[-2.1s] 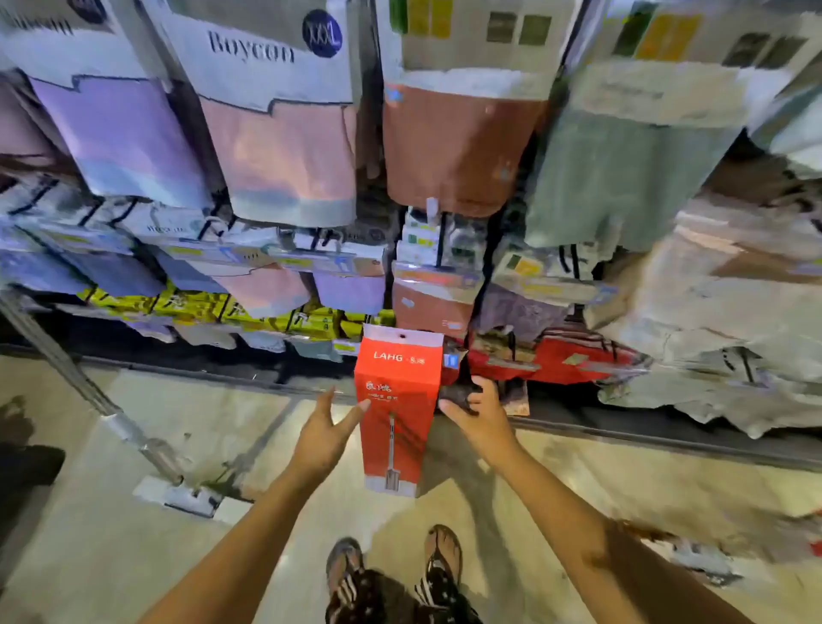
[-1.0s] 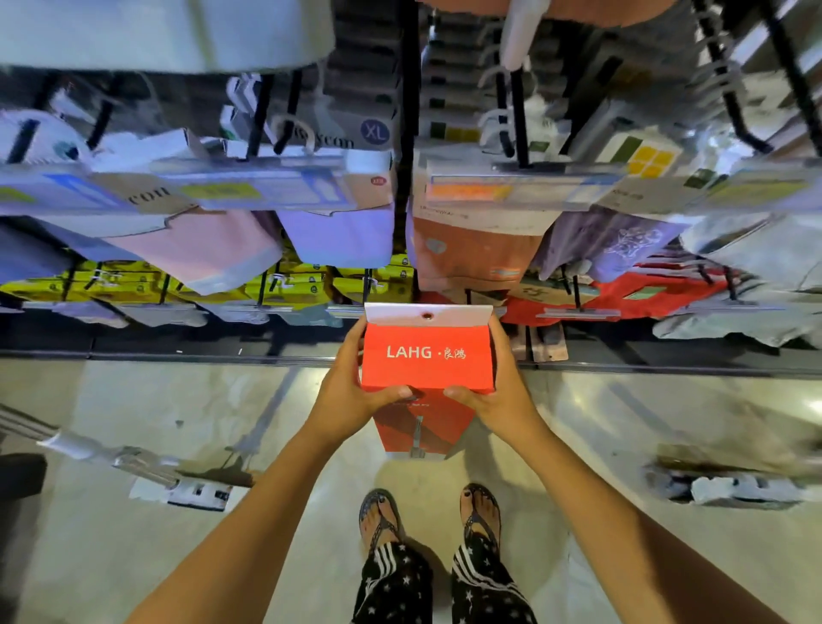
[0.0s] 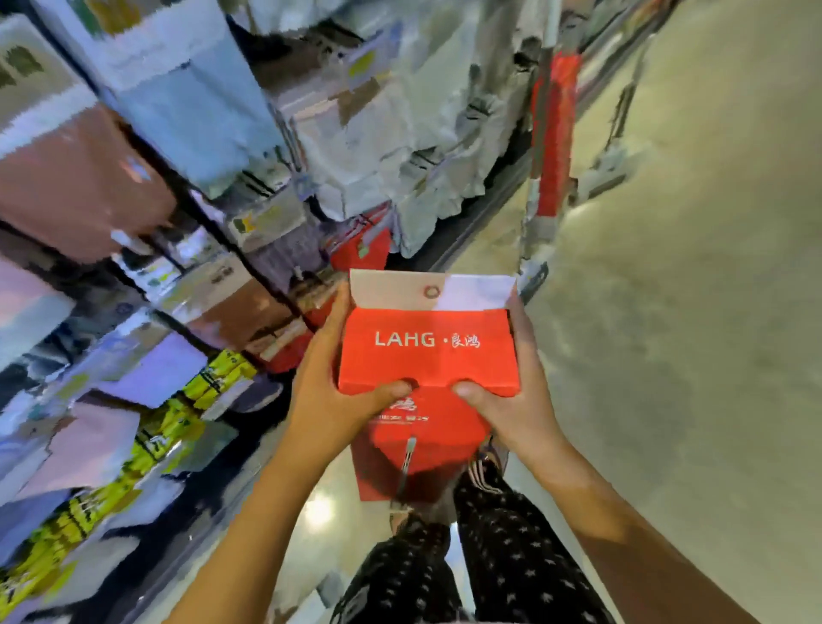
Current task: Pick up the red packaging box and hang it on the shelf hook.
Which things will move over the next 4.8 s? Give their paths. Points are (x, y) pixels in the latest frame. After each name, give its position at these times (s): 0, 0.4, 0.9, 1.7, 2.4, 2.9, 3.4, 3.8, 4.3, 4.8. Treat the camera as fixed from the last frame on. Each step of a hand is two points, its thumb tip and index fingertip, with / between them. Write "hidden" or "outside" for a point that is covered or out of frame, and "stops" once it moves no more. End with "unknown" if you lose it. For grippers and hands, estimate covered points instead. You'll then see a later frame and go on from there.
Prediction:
red LAHG mop box: (426, 380) (737, 469) outside outside hidden hidden hidden hidden hidden hidden
left hand: (416, 385)/(352, 282) (732, 470)/(738, 349) outside outside unknown
right hand: (453, 371)/(505, 279) (803, 490)/outside outside outside unknown

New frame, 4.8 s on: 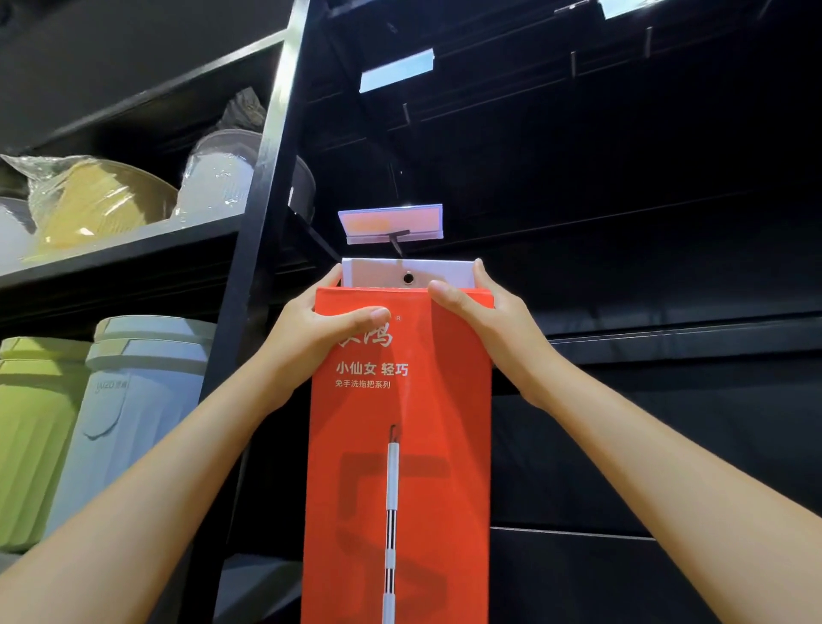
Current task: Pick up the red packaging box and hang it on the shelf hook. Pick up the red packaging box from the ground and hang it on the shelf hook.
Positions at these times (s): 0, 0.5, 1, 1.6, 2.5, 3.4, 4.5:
red LAHG mop box: (399, 448) (393, 445) (409, 459) (419, 517) (459, 526) (465, 580) outside
left hand: (388, 313)/(387, 268) (376, 312)/(378, 283) (408, 341)/(401, 318) (383, 449)/(321, 402) (432, 438)/(396, 402) (440, 477)/(399, 444) unknown
right hand: (431, 284)/(472, 252) (419, 278)/(463, 254) (436, 316)/(471, 293) (458, 471)/(511, 421) (490, 449)/(516, 412) (494, 507)/(521, 465) unknown

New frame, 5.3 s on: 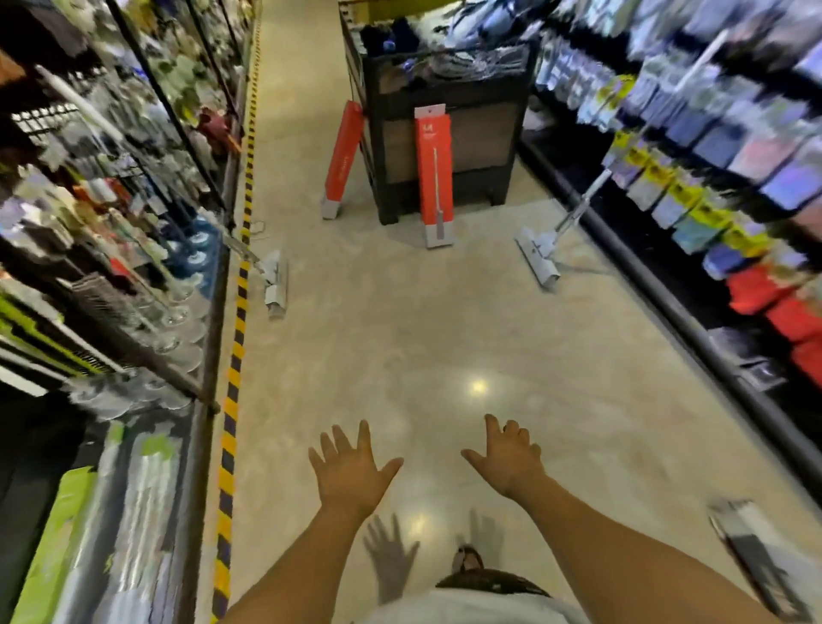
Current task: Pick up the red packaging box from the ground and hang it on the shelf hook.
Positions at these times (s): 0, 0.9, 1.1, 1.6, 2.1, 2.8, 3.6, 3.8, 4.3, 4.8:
red LAHG mop box: (435, 176) (435, 176) (435, 176) (435, 176) (435, 176) (435, 176) (428, 174) (427, 175) (427, 151) (420, 83)
left hand: (402, 452)/(360, 415) (476, 252)/(448, 238) (465, 215)/(438, 206) (469, 167)/(442, 168) (479, 134)/(453, 138) (429, 105)/(411, 110) (427, 121)/(408, 127) (427, 119)/(404, 128) (424, 88)/(403, 97) (427, 11)/outside
right hand: (464, 445)/(490, 416) (518, 263)/(540, 260) (504, 221)/(525, 220) (505, 167)/(519, 169) (501, 138)/(512, 140) (450, 101)/(462, 105) (433, 120)/(440, 116) (432, 123)/(440, 118) (432, 94)/(442, 94) (436, 13)/(438, 2)

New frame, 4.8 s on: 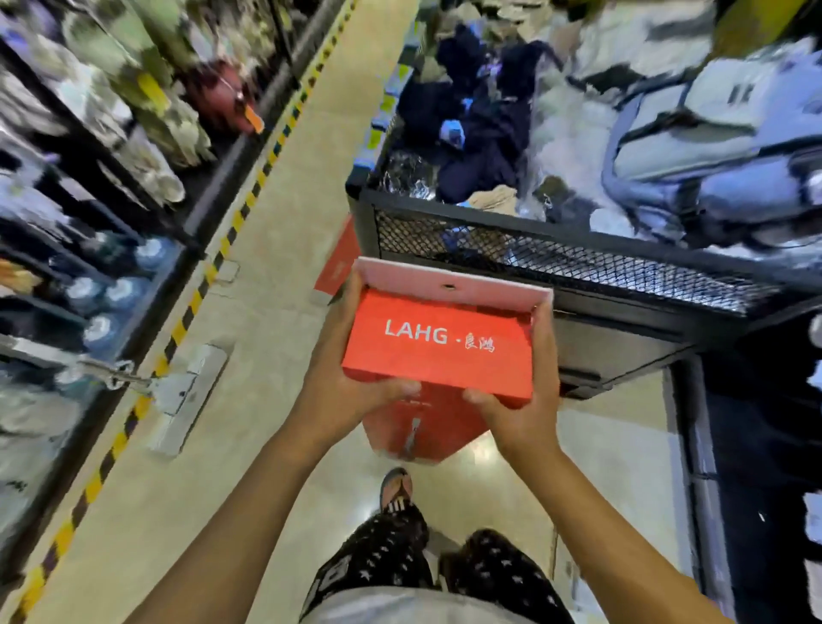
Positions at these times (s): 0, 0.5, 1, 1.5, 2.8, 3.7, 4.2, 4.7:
red LAHG mop box: (437, 354) (330, 523) outside outside hidden hidden hidden hidden
left hand: (425, 387)/(357, 260) outside unknown
right hand: (471, 389)/(528, 298) outside/(377, 540) unknown

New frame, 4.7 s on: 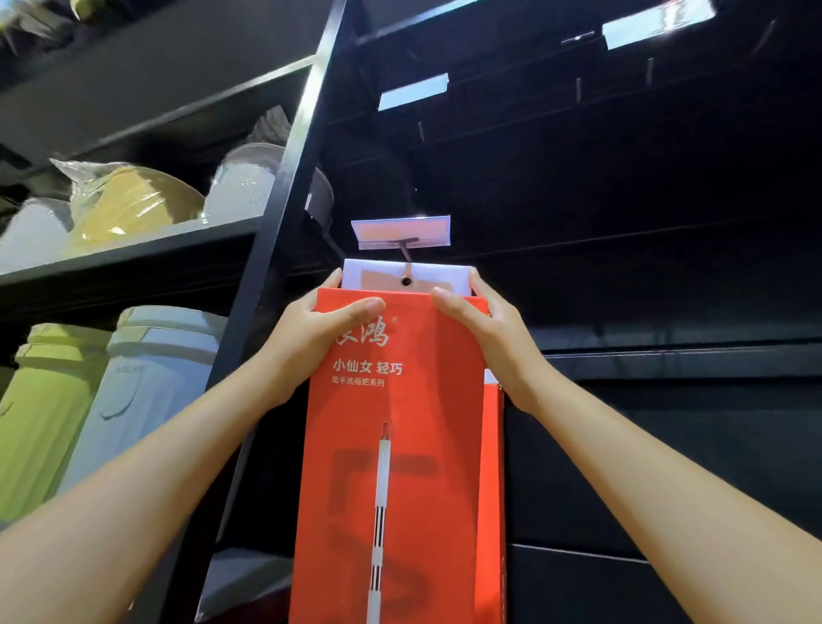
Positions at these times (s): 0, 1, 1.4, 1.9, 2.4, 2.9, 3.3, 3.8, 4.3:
red LAHG mop box: (390, 448) (434, 462) (444, 474) (449, 493) (461, 560) (461, 560) hidden hidden hidden
left hand: (387, 308)/(386, 278) (425, 362)/(411, 344) (429, 359)/(397, 336) (433, 363)/(388, 350) (467, 419)/(434, 358) outside unknown
right hand: (433, 289)/(464, 262) (453, 350)/(469, 353) (461, 362)/(483, 345) (467, 367)/(481, 378) (537, 457)/(610, 441) unknown

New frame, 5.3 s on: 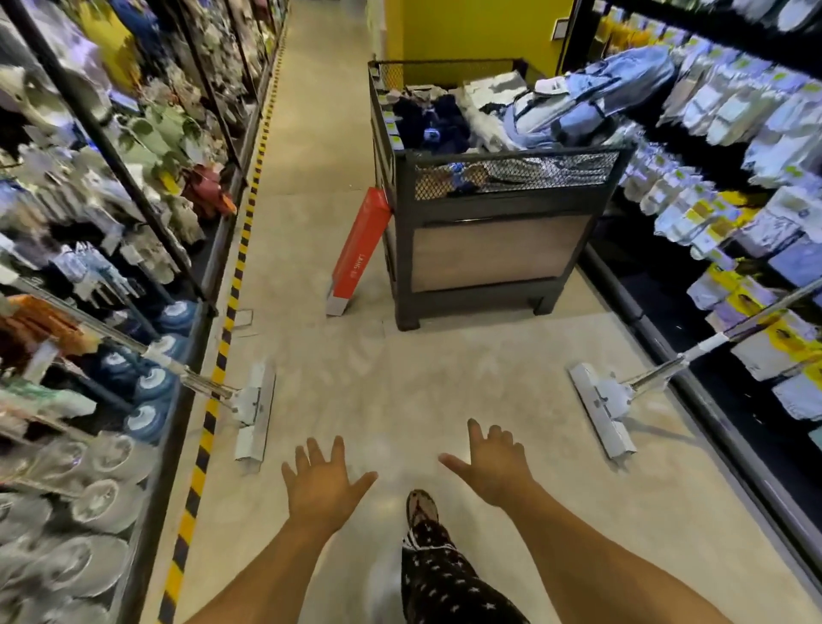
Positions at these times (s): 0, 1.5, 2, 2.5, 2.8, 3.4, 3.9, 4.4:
red LAHG mop box: (358, 251) (358, 251) (358, 251) (358, 251) (376, 251) (357, 248) (329, 207) (309, 231)
left hand: (376, 466)/(335, 431) (312, 207)/(301, 205) (340, 185)/(333, 187) (373, 191)/(377, 196) (375, 189)/(383, 204) (347, 181)/(369, 193) (304, 121)/(352, 137) (275, 119)/(332, 130)
right hand: (437, 449)/(473, 420) (342, 214)/(368, 224) (361, 202)/(386, 213) (372, 199)/(389, 217) (373, 197)/(390, 213) (340, 192)/(356, 206) (295, 115)/(310, 140) (268, 137)/(257, 154)

